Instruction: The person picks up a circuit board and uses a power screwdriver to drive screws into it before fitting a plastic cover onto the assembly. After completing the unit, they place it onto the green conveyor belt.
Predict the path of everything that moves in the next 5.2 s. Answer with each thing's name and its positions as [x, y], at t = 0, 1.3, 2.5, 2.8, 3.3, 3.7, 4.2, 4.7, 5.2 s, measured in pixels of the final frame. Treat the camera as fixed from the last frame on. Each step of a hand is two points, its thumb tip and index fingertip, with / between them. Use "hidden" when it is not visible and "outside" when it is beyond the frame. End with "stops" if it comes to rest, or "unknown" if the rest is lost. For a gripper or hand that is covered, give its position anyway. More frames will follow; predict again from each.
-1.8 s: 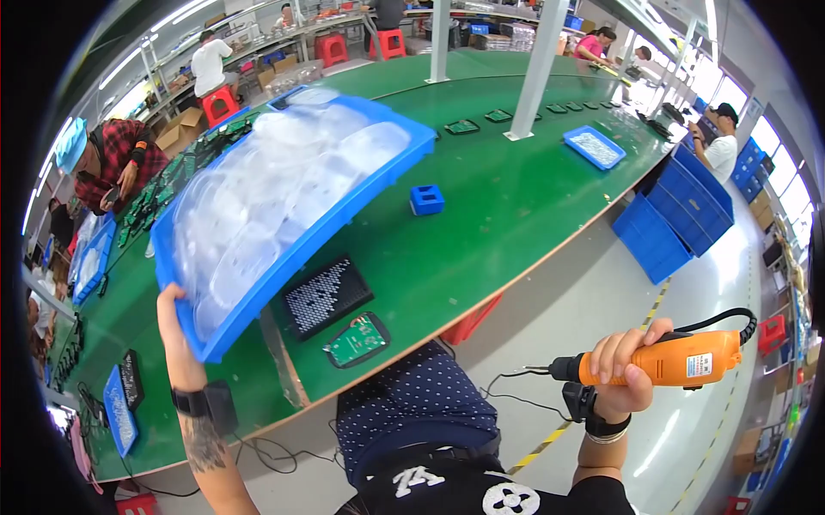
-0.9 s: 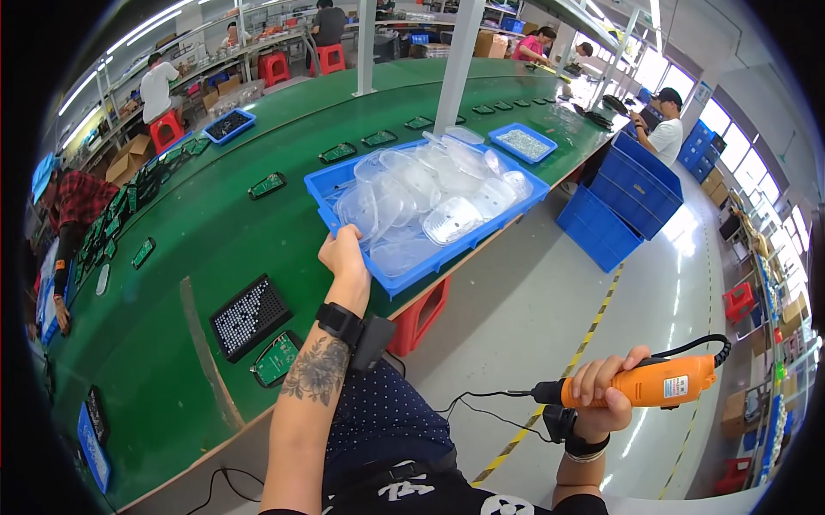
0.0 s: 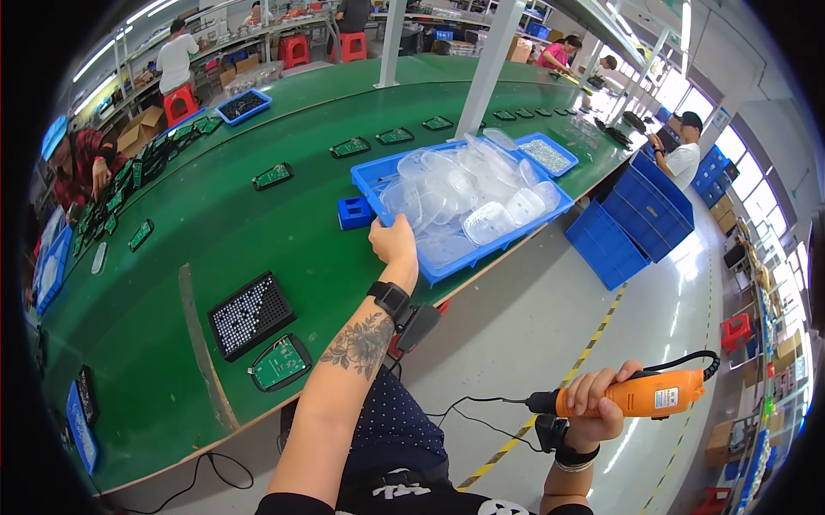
blue tray of clear plastic covers: [462, 202] [432, 199] stops
orange power screwdriver: [625, 397] [214, 332] [205, 331] [205, 331] [208, 331] [211, 332] [201, 333] [190, 334] [203, 312]
left hand: [400, 218]/[390, 212] [270, 384]/[252, 366] [269, 385]/[251, 366] [265, 384]/[250, 369] [262, 385]/[249, 374] [260, 386]/[245, 375] [269, 386]/[247, 368] [268, 387]/[248, 369] [271, 384]/[253, 365]
right hand: [606, 397]/[623, 374] [211, 351]/[216, 300] [194, 337]/[205, 293] [191, 334]/[199, 287] [191, 333]/[198, 282] [191, 330]/[199, 279] unknown

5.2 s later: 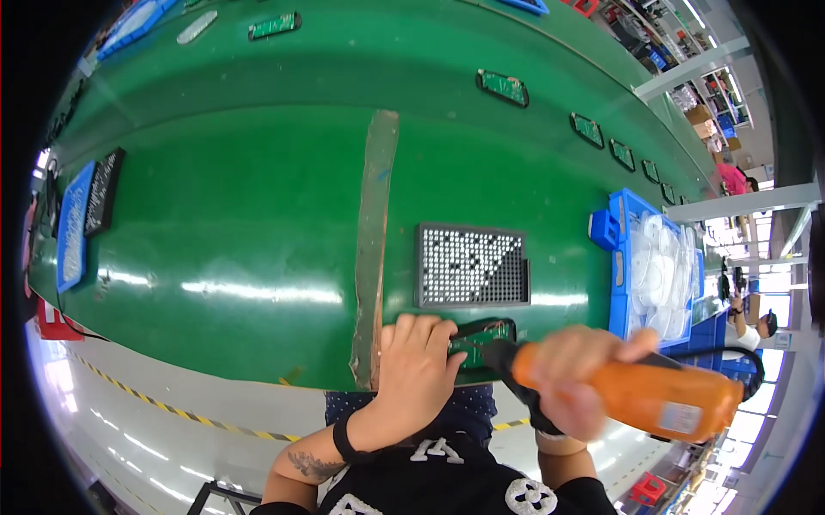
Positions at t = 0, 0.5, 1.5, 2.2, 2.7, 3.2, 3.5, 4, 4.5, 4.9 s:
orange power screwdriver: [616, 384] [660, 328] [633, 247] [627, 370] [580, 398] [574, 390] [588, 367] [588, 289] [583, 289] [593, 355]
green circuit board in black housing: [474, 345] [420, 35] hidden hidden hidden hidden hidden hidden hidden hidden
green circuit board in black housing: [503, 88] [503, 88] [484, 340] [485, 333] [483, 333] [484, 330] [482, 330] [474, 328] stops
left hand: [458, 358]/[456, 331] [376, 41]/[364, 39] [440, 381]/[473, 347] [465, 369]/[468, 350] [460, 368]/[469, 348] [465, 363]/[469, 345] [464, 364]/[469, 344] [453, 359]/[449, 330] [454, 361]/[447, 331] [443, 361]/[441, 331]
right hand: [593, 402]/[637, 352] [671, 320]/[681, 297] [642, 233]/[666, 202] [652, 395]/[677, 373] [599, 431]/[664, 388] [588, 423]/[652, 379] [605, 398]/[664, 345] [621, 296]/[633, 249] [615, 285]/[627, 240] [624, 379]/[673, 328]

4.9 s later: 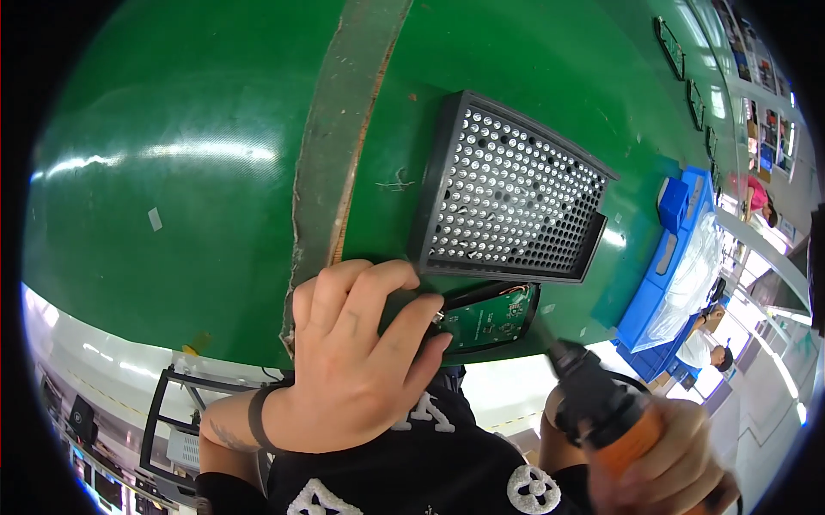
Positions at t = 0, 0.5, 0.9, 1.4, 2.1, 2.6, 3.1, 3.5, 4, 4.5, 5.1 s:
orange power screwdriver: [638, 451] [555, 459] [556, 457] [576, 467] [709, 411] [739, 334] [733, 308] [722, 308] [604, 447] [582, 445] [565, 431]
green circuit board in black housing: [670, 48] [670, 48] [670, 48] [670, 48] [670, 48] [682, 66] [459, 321] [473, 311] [482, 305] [483, 307] [475, 305]
left hand: [420, 342]/[427, 310] [419, 342]/[434, 307] [420, 343]/[435, 307] [426, 349]/[443, 311] unknown
right hand: outside/[722, 501] outside outside outside [718, 446]/[763, 421] [756, 370]/[783, 341] [754, 320]/[781, 300] [749, 318]/[781, 300] [618, 513]/[685, 497] [593, 509]/[663, 489] [579, 500]/[642, 483]

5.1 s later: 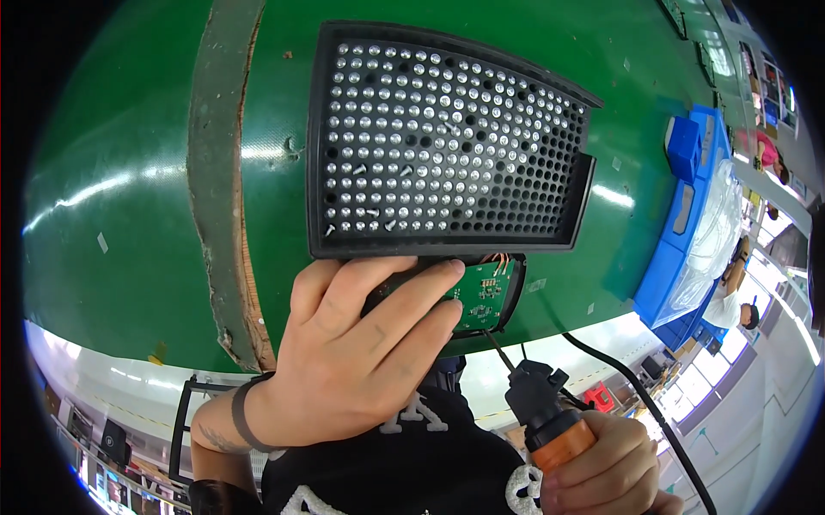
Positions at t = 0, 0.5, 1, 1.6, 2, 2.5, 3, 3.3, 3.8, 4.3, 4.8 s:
orange power screwdriver: [574, 461] [592, 488] [586, 510] [590, 502] [603, 487] [588, 468] [600, 479] [595, 478] [710, 446] [730, 421] [592, 507]
green circuit board in black housing: [464, 296] [468, 293] [468, 293] [468, 293] [481, 297] [456, 293] [465, 295] [471, 296] [466, 306] stops
left hand: [412, 334]/[441, 310] [430, 361]/[464, 348] [445, 391]/[459, 388] [455, 356]/[474, 335] [444, 342]/[455, 317] [415, 338]/[435, 315] unknown

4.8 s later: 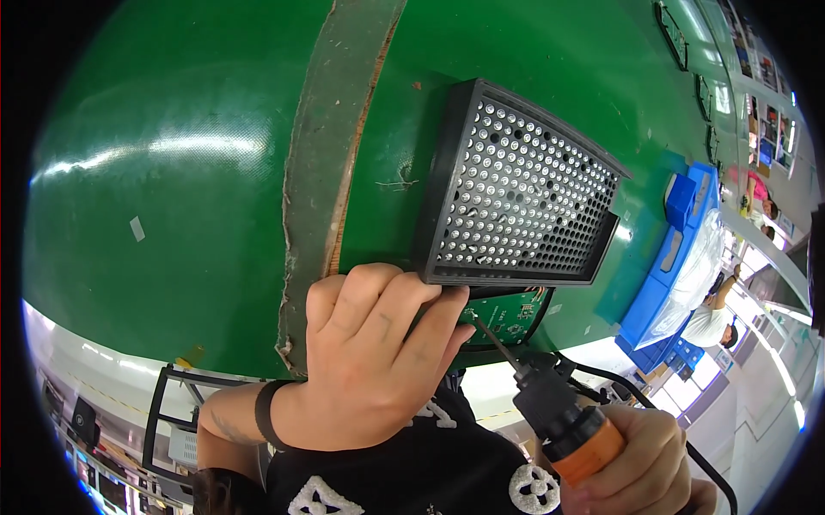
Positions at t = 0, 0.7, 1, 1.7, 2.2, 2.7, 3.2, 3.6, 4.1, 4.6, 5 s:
orange power screwdriver: [599, 463] [590, 460] [587, 458] [588, 460] [570, 468] [662, 485] [720, 429] [733, 391] [733, 372] [694, 412] [593, 465]
green circuit board in black housing: [496, 317] [496, 317] [495, 318] [495, 318] [496, 318] [503, 386] hidden hidden hidden hidden hidden
green circuit board in black housing: [672, 35] [672, 35] [672, 35] [672, 35] [672, 35] [672, 35] [672, 35] [690, 29] [435, 348] [471, 304] [476, 302]
left hand: [447, 336]/[459, 295] [452, 336]/[461, 295] [451, 336]/[460, 296] [452, 339]/[462, 298] [453, 340]/[465, 297] [468, 366]/[483, 345] outside [656, 27]/[648, 4] [388, 393]/[428, 360] [437, 340]/[466, 319] [441, 337]/[458, 318]

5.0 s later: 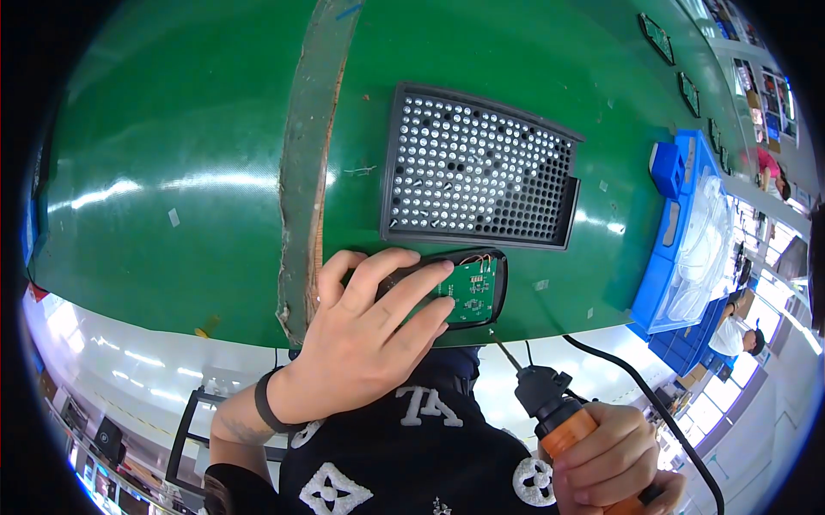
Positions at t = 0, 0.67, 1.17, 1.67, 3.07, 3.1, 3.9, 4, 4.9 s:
orange power screwdriver: [586, 453] [588, 445] [584, 436] [581, 436] [596, 475] [597, 476] [598, 464] [602, 460] [590, 451]
left hand: [424, 327]/[434, 304] [427, 324]/[438, 302] [422, 326]/[432, 303] [422, 328]/[428, 304] [443, 367]/[449, 358] [443, 367]/[449, 358] [449, 362]/[463, 341] [446, 352]/[465, 330] [425, 333]/[447, 307]
right hand: outside/[678, 508] [591, 513]/[693, 491] [584, 510]/[684, 487] [572, 513]/[680, 494] outside outside outside/[703, 500] outside/[704, 496] outside/[690, 503]

